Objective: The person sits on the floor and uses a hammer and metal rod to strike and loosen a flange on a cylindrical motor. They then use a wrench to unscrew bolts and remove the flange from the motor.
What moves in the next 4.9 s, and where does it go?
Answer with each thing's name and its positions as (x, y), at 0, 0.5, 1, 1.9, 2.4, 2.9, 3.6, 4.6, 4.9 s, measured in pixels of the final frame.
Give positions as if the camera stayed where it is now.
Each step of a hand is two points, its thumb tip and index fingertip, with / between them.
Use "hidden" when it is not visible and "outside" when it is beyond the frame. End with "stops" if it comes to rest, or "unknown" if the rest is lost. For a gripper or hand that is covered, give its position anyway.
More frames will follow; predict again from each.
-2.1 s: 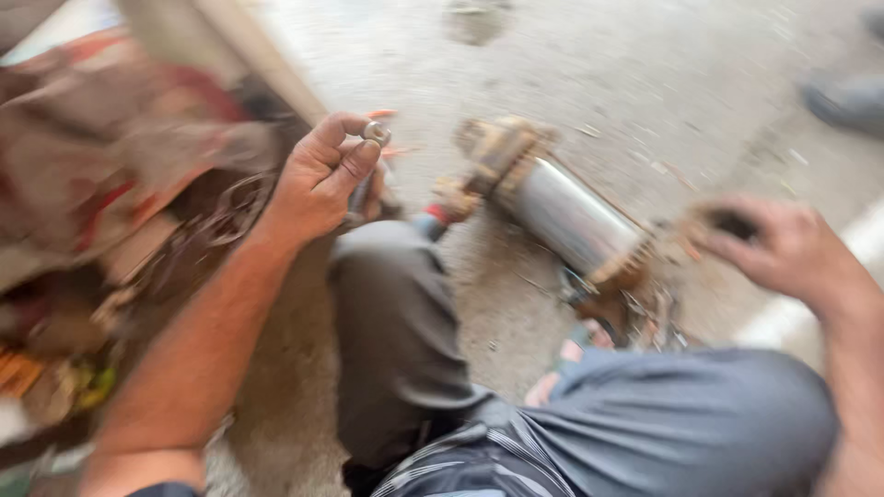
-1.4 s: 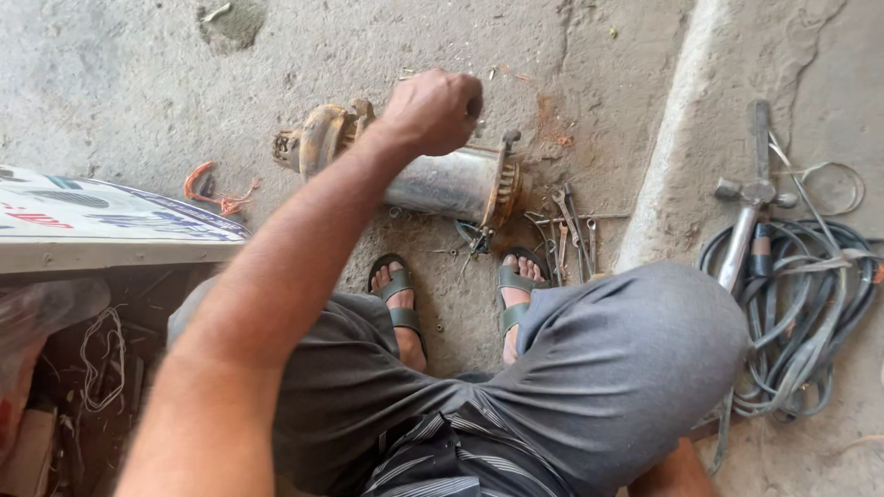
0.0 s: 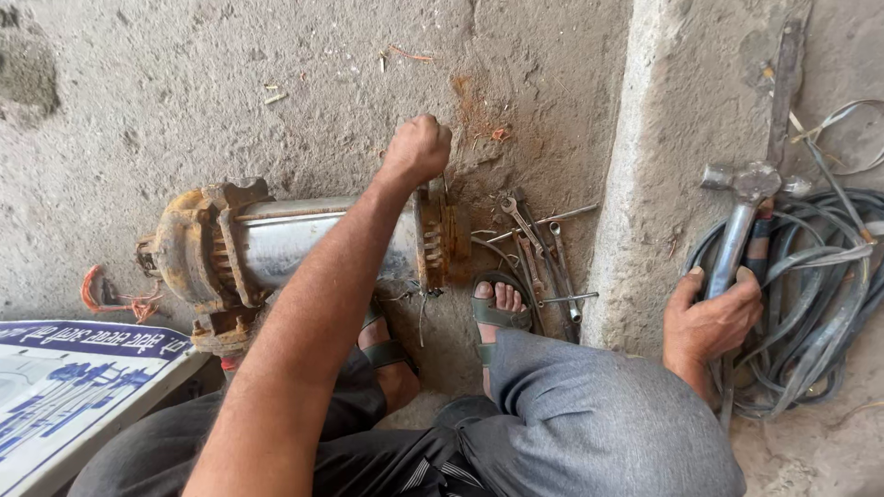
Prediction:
steel ball-peen hammer: (731, 246) (731, 241) (731, 242) (727, 237) (524, 65) (525, 73) outside (521, 82) (548, 112)
steel ring spanner: (430, 142) (437, 160) (436, 160) hidden hidden hidden hidden hidden hidden
slim steel spanner: (445, 179) (454, 165) stops
left hand: (440, 122)/(437, 141) (466, 143)/(455, 157) (460, 122)/(458, 149) (470, 143)/(458, 170) (473, 147)/(459, 159) (473, 151)/(458, 163) (473, 151)/(455, 164) (467, 148)/(454, 160) (453, 154)/(459, 162)
right hand: (695, 277)/(734, 276) (691, 273)/(732, 273) (693, 277)/(732, 276) (701, 267)/(725, 276) (525, 95)/(518, 52) (537, 89)/(522, 51) (544, 42)/(550, 22) (527, 108)/(502, 66) (549, 145)/(548, 94)

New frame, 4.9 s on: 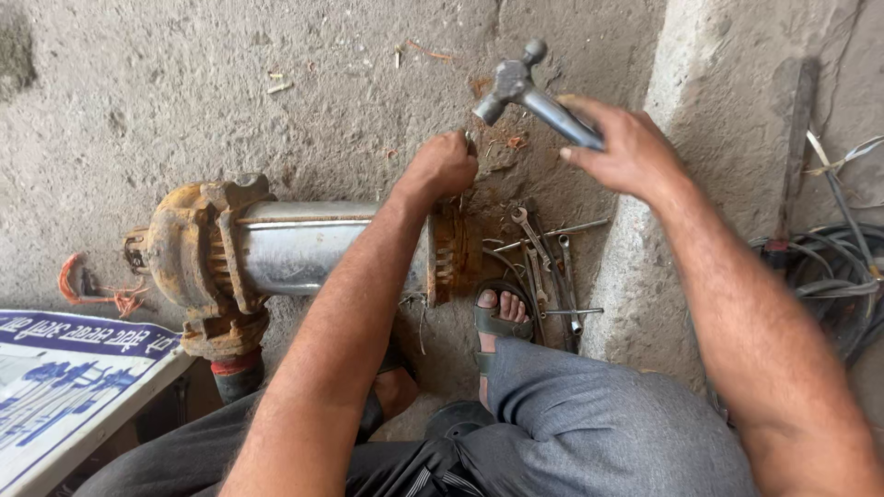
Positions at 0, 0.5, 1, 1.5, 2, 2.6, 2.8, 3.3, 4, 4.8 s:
steel ball-peen hammer: (569, 124) (556, 94) (567, 88) (550, 136) (554, 196) (533, 239) (506, 262) (500, 266) (543, 244) (510, 262)
slim steel spanner: (464, 166) (462, 168) (461, 172) (460, 171) (453, 171) (451, 170) (449, 171) (447, 169) (448, 177) (442, 168)
left hand: (463, 156)/(467, 164) (459, 172)/(458, 173) (459, 173)/(453, 171) (462, 172)/(461, 177) (453, 171)/(440, 162) (444, 161)/(435, 148) (447, 161)/(433, 140) (445, 160)/(432, 143) (445, 158)/(433, 149) (441, 155)/(429, 141)
right hand: (566, 157)/(568, 103) (534, 109)/(532, 73) (537, 110)/(515, 84) (538, 154)/(538, 119) (538, 208)/(560, 169) (517, 238)/(538, 203) (494, 239)/(525, 203) (486, 254)/(513, 214) (529, 235)/(567, 203) (492, 249)/(522, 200)

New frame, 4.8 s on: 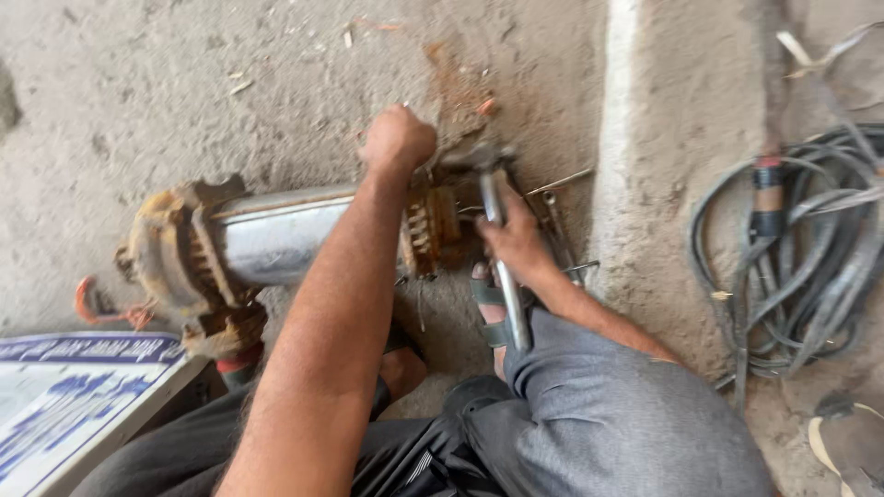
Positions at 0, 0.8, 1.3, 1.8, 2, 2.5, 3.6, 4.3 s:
steel ball-peen hammer: (499, 228) (529, 154) (529, 154) (529, 154) (529, 154) (541, 171) outside (529, 36)
slim steel spanner: (420, 145) (421, 135) (419, 129) (422, 130) (421, 132) (438, 142) stops
left hand: (416, 131)/(403, 120) (446, 154)/(432, 145) (444, 138)/(433, 144) (440, 144)/(432, 146) (437, 142)/(430, 150) (446, 126)/(444, 135) (453, 130)/(446, 136) (452, 142)/(445, 142)
right hand: (480, 218)/(505, 165) (375, 44)/(383, 83) (364, 51)/(380, 79) (377, 78)/(389, 86) (372, 75)/(386, 83) (534, 154)/(559, 111) (491, 34)/(468, 14) (499, 49)/(471, 31)

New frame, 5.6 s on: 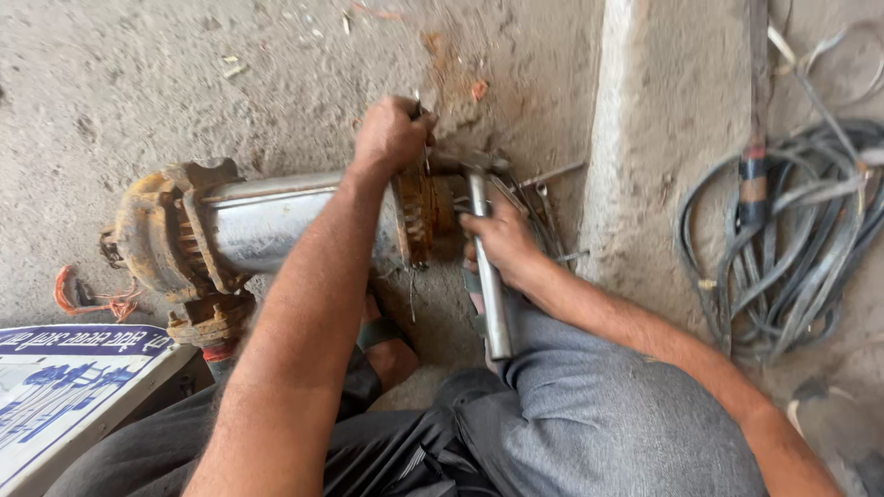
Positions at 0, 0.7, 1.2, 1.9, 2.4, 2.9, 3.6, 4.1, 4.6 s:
steel ball-peen hammer: (483, 232) (508, 201) (506, 204) (476, 228) (479, 228) (541, 158) (530, 164) stops
slim steel spanner: (421, 128) (419, 131) (414, 125) (414, 125) (414, 125) (420, 128) (416, 100) (428, 112) (428, 138)
left hand: (434, 118)/(425, 126) (428, 121)/(420, 130) (416, 120)/(408, 121) (423, 123)/(407, 124) (425, 120)/(407, 120) (433, 124)/(421, 117) (407, 97)/(388, 85) (411, 98)/(393, 89) (403, 86)/(398, 89)
right hand: (462, 218)/(486, 179) (494, 205)/(534, 155) (492, 207)/(534, 155) (467, 244)/(496, 170) (467, 239)/(490, 163) (528, 175)/(539, 128) (404, 31)/(404, 71) (418, 47)/(414, 68) (438, 67)/(435, 105)

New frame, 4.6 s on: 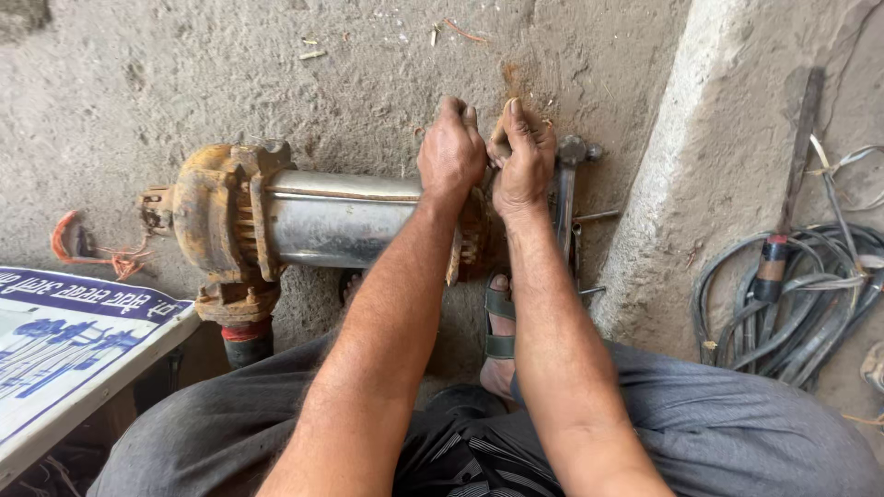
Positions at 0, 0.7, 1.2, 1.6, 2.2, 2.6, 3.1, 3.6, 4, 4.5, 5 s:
slim steel spanner: (492, 163) (483, 156) (483, 156) (489, 165) (489, 169) (488, 172) (489, 178) (502, 201) (505, 200) (508, 199) (501, 189)
left hand: (470, 107)/(460, 107) (461, 143)/(457, 135) (461, 132)/(454, 126) (464, 133)/(457, 126) (463, 136)/(458, 128) (465, 133)/(458, 126) (470, 146)/(467, 127) (469, 141)/(462, 126) (471, 136)/(462, 125) stops
right hand: (521, 102)/(505, 134) (480, 42)/(469, 84) (489, 32)/(488, 89) (497, 87)/(486, 129) (490, 64)/(493, 112) (500, 104)/(486, 136) (486, 102)/(487, 117) (535, 125)/(532, 134) (492, 155)/(490, 160) (575, 113)/(561, 130) (534, 157)/(499, 164)

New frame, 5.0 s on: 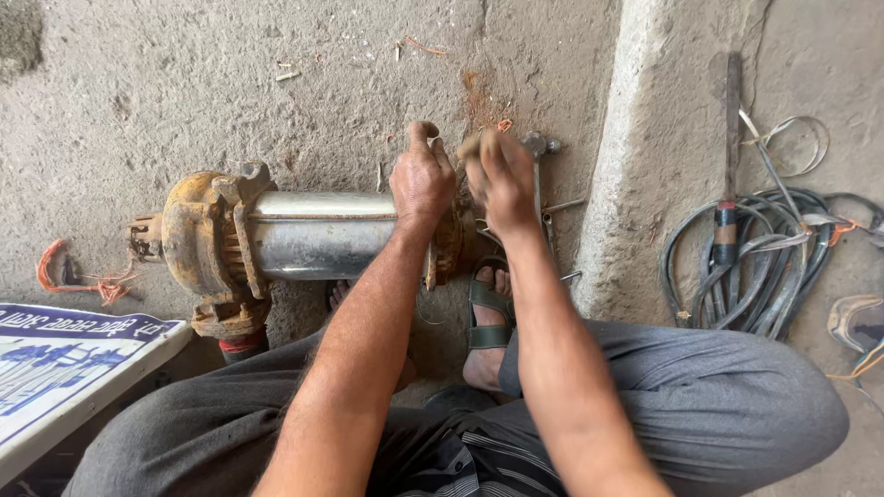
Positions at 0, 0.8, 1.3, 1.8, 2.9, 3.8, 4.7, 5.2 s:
steel ring spanner: (431, 148) (431, 156) (430, 155) (430, 156) (439, 158) (456, 172) hidden hidden
slim steel spanner: (473, 188) (461, 174) (471, 189) (459, 184) hidden hidden hidden hidden
T-handle socket wrench: hidden hidden hidden hidden hidden (517, 204) (523, 179) (522, 192)
left hand: (438, 137)/(431, 127) (438, 148)/(431, 136) (438, 139)/(432, 129) (434, 141)/(428, 132) (462, 145)/(448, 136) (464, 169)/(478, 157) (469, 201)/(469, 197) (462, 185)/(454, 192)
right hand: (494, 143)/(465, 156) (423, 77)/(426, 112) (483, 97)/(472, 116) (442, 91)/(435, 119) (512, 218)/(525, 202) (553, 236)/(542, 209) (530, 189)/(553, 171) (538, 180)/(576, 181)

